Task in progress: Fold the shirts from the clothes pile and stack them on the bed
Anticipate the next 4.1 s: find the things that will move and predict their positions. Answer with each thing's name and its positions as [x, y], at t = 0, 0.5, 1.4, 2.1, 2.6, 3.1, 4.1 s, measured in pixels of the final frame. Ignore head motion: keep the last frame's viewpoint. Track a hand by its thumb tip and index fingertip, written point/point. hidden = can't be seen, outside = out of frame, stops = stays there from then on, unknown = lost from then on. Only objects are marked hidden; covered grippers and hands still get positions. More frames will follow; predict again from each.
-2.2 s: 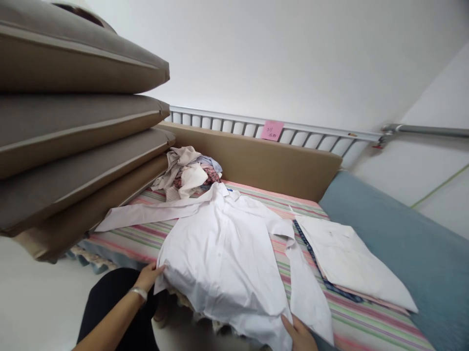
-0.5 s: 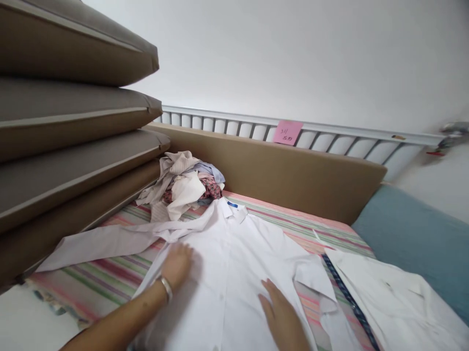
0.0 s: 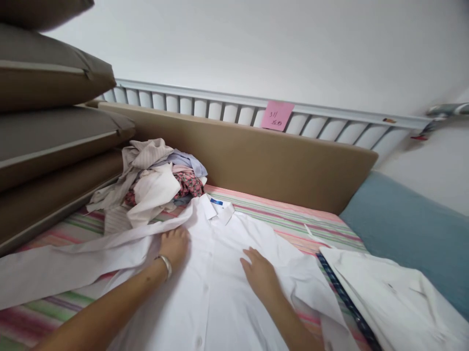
white long-sleeved button-up shirt: [209, 281] [209, 281] [215, 290] [206, 298] [205, 316] [202, 347] outside
left hand: [188, 241]/[191, 231] [183, 218]/[184, 208] [185, 218]/[185, 208] [184, 222]/[184, 212] outside/[213, 340] unknown
right hand: [243, 260]/[243, 251] [250, 235]/[252, 225] [254, 219]/[258, 220] [320, 308]/[321, 292] unknown

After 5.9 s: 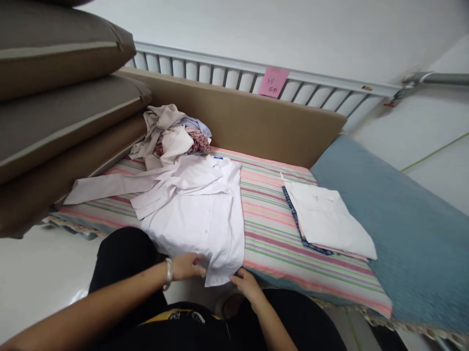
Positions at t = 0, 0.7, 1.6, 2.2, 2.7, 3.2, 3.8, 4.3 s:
white long-sleeved button-up shirt: [202, 210] [199, 211] [207, 200] [199, 200] [210, 194] [209, 198] [201, 213] [201, 205]
left hand: [205, 268]/[204, 260] [201, 267]/[202, 267] [241, 167]/[243, 166] [245, 162]/[239, 162] [247, 175]/[248, 171] [211, 218]/[218, 213] [212, 244]/[215, 243] [223, 222]/[221, 221]
right hand: [231, 275]/[229, 269] [230, 288]/[233, 292] [237, 205]/[233, 209] unknown

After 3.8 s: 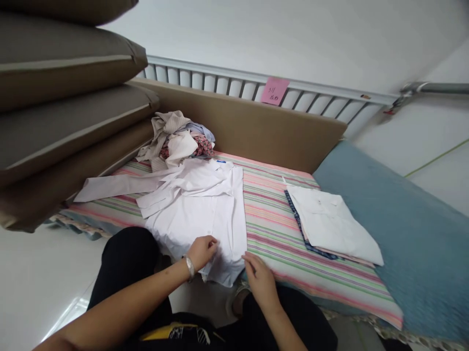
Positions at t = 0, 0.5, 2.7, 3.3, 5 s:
left hand: [215, 243]/[218, 243] [226, 223]/[224, 222] [146, 205]/[144, 201] [139, 165]/[135, 167] [228, 264]/[226, 261]
right hand: [247, 262]/[241, 257] [236, 216]/[236, 208] [244, 227]/[242, 223] [234, 222]/[233, 214] [236, 202]/[238, 196]

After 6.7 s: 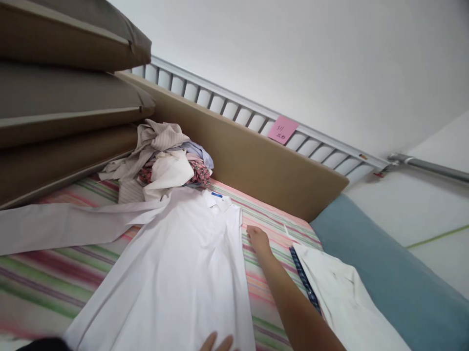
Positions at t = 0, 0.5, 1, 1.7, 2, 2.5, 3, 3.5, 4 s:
white long-sleeved button-up shirt: [187, 268] [187, 258] [187, 258] [185, 256] [185, 254] [185, 255] [185, 258] stops
right hand: [247, 225]/[247, 227] [235, 208]/[238, 209] [235, 208]/[238, 205] [230, 218]/[233, 212] [229, 217]/[234, 212] [231, 215]/[235, 211] [242, 233]/[242, 234] [240, 232]/[239, 236] [220, 221]/[230, 215]

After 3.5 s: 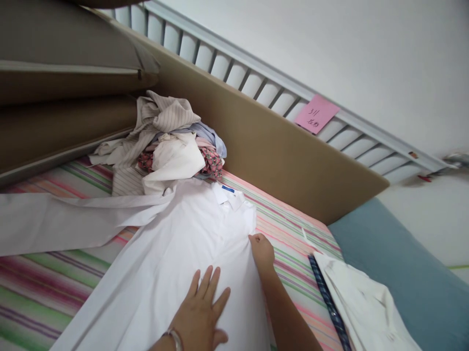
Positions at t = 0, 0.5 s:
right hand: [254, 235]/[253, 239] [231, 220]/[242, 213]

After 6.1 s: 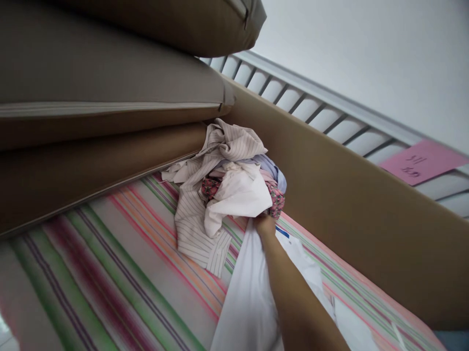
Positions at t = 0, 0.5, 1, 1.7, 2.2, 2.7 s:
white long-sleeved button-up shirt: [264, 307] [270, 324] [278, 346] [277, 347] outside outside
right hand: [253, 214]/[255, 215] [317, 265]/[316, 257] [361, 320]/[361, 311] [362, 350]/[350, 325] outside outside

